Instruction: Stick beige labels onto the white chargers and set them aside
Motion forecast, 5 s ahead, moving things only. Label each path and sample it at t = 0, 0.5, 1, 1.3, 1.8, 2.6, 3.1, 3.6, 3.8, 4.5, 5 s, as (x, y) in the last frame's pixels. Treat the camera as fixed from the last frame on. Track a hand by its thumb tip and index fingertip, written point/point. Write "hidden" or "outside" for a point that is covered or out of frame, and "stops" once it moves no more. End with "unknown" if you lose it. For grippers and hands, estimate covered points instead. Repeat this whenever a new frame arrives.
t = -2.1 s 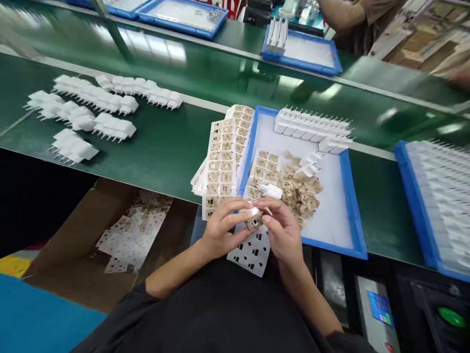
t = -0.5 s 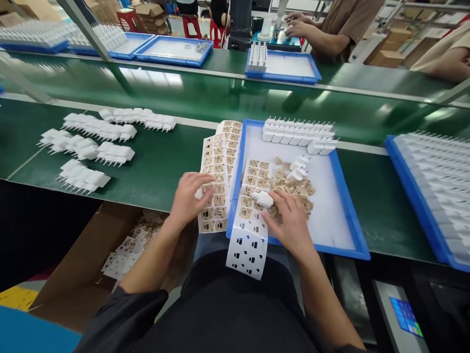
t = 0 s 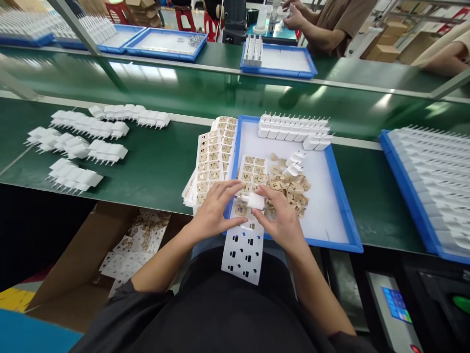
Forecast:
white charger: (255, 201) (226, 215) (236, 209) (237, 200) (236, 199) (244, 220) (245, 222) (245, 223) (246, 221) (247, 219) (245, 223)
label sheet strip: (247, 224) (247, 224) (245, 223) (247, 225) (247, 217) (246, 205) stops
beige label: hidden hidden hidden (249, 207) (252, 221) (254, 227) (251, 223) (248, 224) (248, 224) (245, 228) (244, 229)
left hand: (245, 216)/(246, 186) (232, 222)/(231, 207) (240, 217)/(240, 203) (242, 209)/(240, 197) (244, 210)/(242, 197) (245, 230)/(247, 208) (248, 232)/(248, 212) (249, 233)/(248, 214) (246, 230)/(245, 215) (247, 228)/(243, 225) (246, 233)/(242, 222)
right hand: (255, 208)/(257, 185) (249, 210)/(246, 203) (247, 211)/(246, 207) (248, 207)/(247, 208) (263, 219)/(262, 221) (264, 222)/(266, 222) (262, 219)/(263, 220) (256, 218)/(259, 218) (256, 216)/(259, 214) (250, 220)/(250, 217) (252, 221)/(251, 216)

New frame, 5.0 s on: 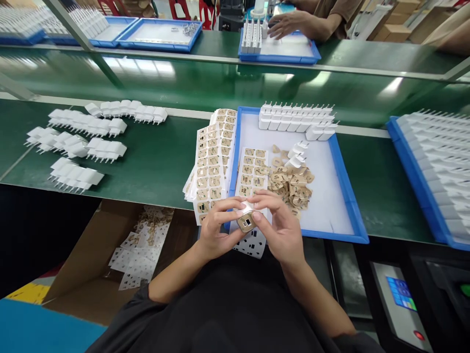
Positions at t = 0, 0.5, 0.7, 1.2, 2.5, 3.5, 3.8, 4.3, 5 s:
white charger: (246, 217) (203, 189) (149, 170) (123, 145) (129, 150) stops
white charger: (296, 160) (296, 160) (296, 160) (296, 160) (296, 160) (300, 157) (278, 180) (261, 208) (256, 213)
label sheet strip: (252, 189) (252, 189) (252, 189) (252, 189) (252, 208) (253, 197) stops
beige label: hidden hidden hidden hidden hidden (288, 201) (287, 207) (265, 234) (261, 215)
left hand: (249, 226)/(243, 216) (202, 195)/(194, 180) (153, 169)/(145, 161) (147, 145)/(138, 137) (258, 199)/(263, 185) (300, 160)/(300, 149) (271, 180)/(273, 166) (263, 225)/(266, 196) (258, 224)/(261, 203)
right hand: (255, 215)/(253, 210) (297, 196)/(301, 185) (298, 195)/(300, 183) (295, 197)/(293, 191) (264, 190)/(263, 192) (293, 202)/(291, 202) (294, 209)/(295, 209) (273, 229)/(274, 230) (270, 211)/(271, 211)

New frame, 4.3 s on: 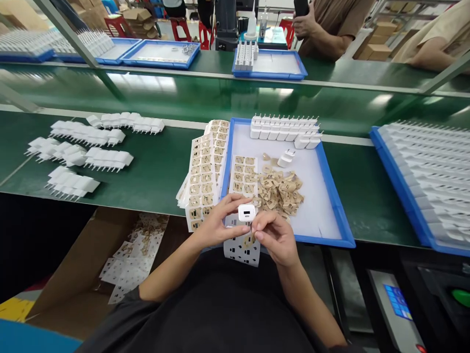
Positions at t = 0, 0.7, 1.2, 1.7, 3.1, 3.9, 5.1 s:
white charger: (246, 212) (240, 217) (239, 218) (237, 218) (238, 218) (159, 185) (97, 186)
label sheet strip: (243, 198) (243, 198) (243, 198) (243, 198) (243, 198) (243, 198) (240, 210)
beige label: (249, 236) (247, 218) (244, 219) (243, 219) (242, 221) hidden hidden
left hand: (249, 229)/(253, 201) (244, 228)/(247, 207) (244, 228)/(247, 207) (243, 228)/(247, 209) (247, 232)/(244, 216) (170, 183)/(164, 173) (170, 179)/(170, 174)
right hand: (256, 232)/(258, 232) (255, 215)/(256, 215) (253, 215)/(254, 215) (250, 216)/(252, 215) (249, 217)/(246, 209) (282, 195)/(284, 184) (242, 226)/(238, 218)

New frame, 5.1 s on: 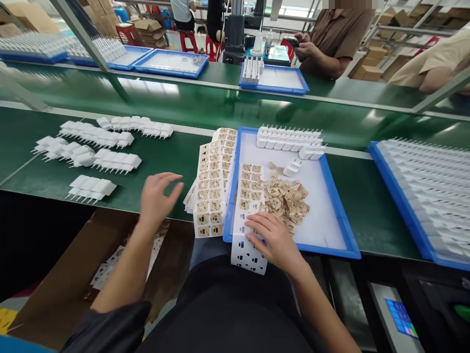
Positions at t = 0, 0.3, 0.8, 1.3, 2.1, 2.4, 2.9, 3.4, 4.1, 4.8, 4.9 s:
white charger: (292, 168) (292, 168) (292, 168) (292, 168) (295, 164) (293, 180) (254, 217) (250, 225) stops
label sheet strip: (250, 218) (253, 223) (253, 221) (252, 221) (251, 206) stops
beige label: hidden hidden hidden (246, 205) (263, 221) (266, 222) (257, 244) (257, 229) (252, 226) stops
left hand: (180, 184)/(180, 178) (246, 211)/(250, 199) (248, 212)/(249, 196) (249, 218)/(250, 197) (290, 171)/(303, 171) (294, 187)/(296, 173) (251, 228)/(252, 211) (251, 238)/(251, 216) (250, 238)/(251, 215) (250, 238)/(251, 218) (250, 239)/(249, 220)
right hand: (251, 233)/(247, 226) (255, 221)/(250, 217) (251, 208)/(249, 202) (251, 207)/(248, 210) (271, 219)/(269, 221) (277, 219)/(276, 221) (265, 239)/(265, 241) (266, 223)/(266, 223) (260, 222)/(261, 221) (255, 221)/(257, 222) (260, 218)/(261, 217)

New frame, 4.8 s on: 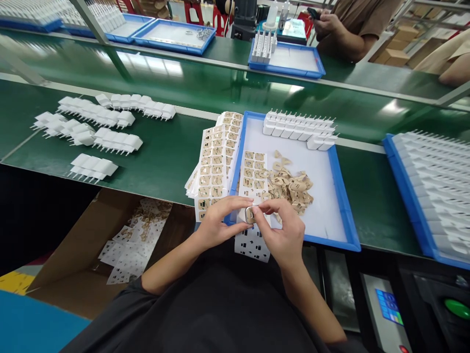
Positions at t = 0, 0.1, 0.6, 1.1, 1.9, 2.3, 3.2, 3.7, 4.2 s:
white charger: (248, 214) (250, 213) (250, 211) (249, 211) (240, 205) (162, 179) (93, 162) (61, 154) (72, 157)
label sheet strip: (253, 196) (253, 196) (253, 196) (253, 196) (253, 196) (253, 196) (253, 196) (253, 196) (254, 207)
left hand: (252, 226)/(253, 205) (251, 226)/(251, 207) (254, 221)/(255, 214) (253, 224)/(250, 211) (241, 217)/(240, 197) (173, 180)/(169, 169) (111, 162)/(93, 152) (82, 152)/(65, 145) (217, 162)/(221, 154)
right hand: (258, 209)/(260, 209) (262, 206)/(264, 205) (255, 211)/(255, 207) (258, 211)/(256, 206) (279, 209)/(278, 205) (287, 191)/(290, 179) unknown

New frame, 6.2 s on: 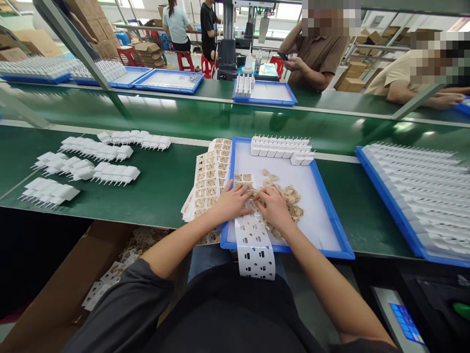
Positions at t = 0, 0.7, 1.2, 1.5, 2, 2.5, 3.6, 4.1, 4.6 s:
white charger: (255, 147) (255, 147) (256, 146) (256, 156) (244, 222) (240, 234) (235, 235) (233, 232) (235, 230)
beige label: (254, 197) (269, 198) (273, 202) (273, 203) (248, 245) (244, 238) (238, 236) (235, 233) (237, 237)
left hand: (254, 210)/(254, 193) (256, 210)/(254, 191) (256, 155)/(261, 145) (255, 160)/(256, 150) (238, 229)/(240, 216) (242, 245)/(242, 222) (241, 247)/(242, 223) (237, 242)/(236, 223) (242, 240)/(237, 229)
right hand: (257, 200)/(255, 201) (275, 197)/(276, 197) (279, 201)/(277, 202) (279, 201)/(278, 202) (255, 239)/(256, 240) (252, 232)/(253, 233) (245, 230)/(246, 232) (243, 232)/(243, 220) (239, 229)/(239, 226)

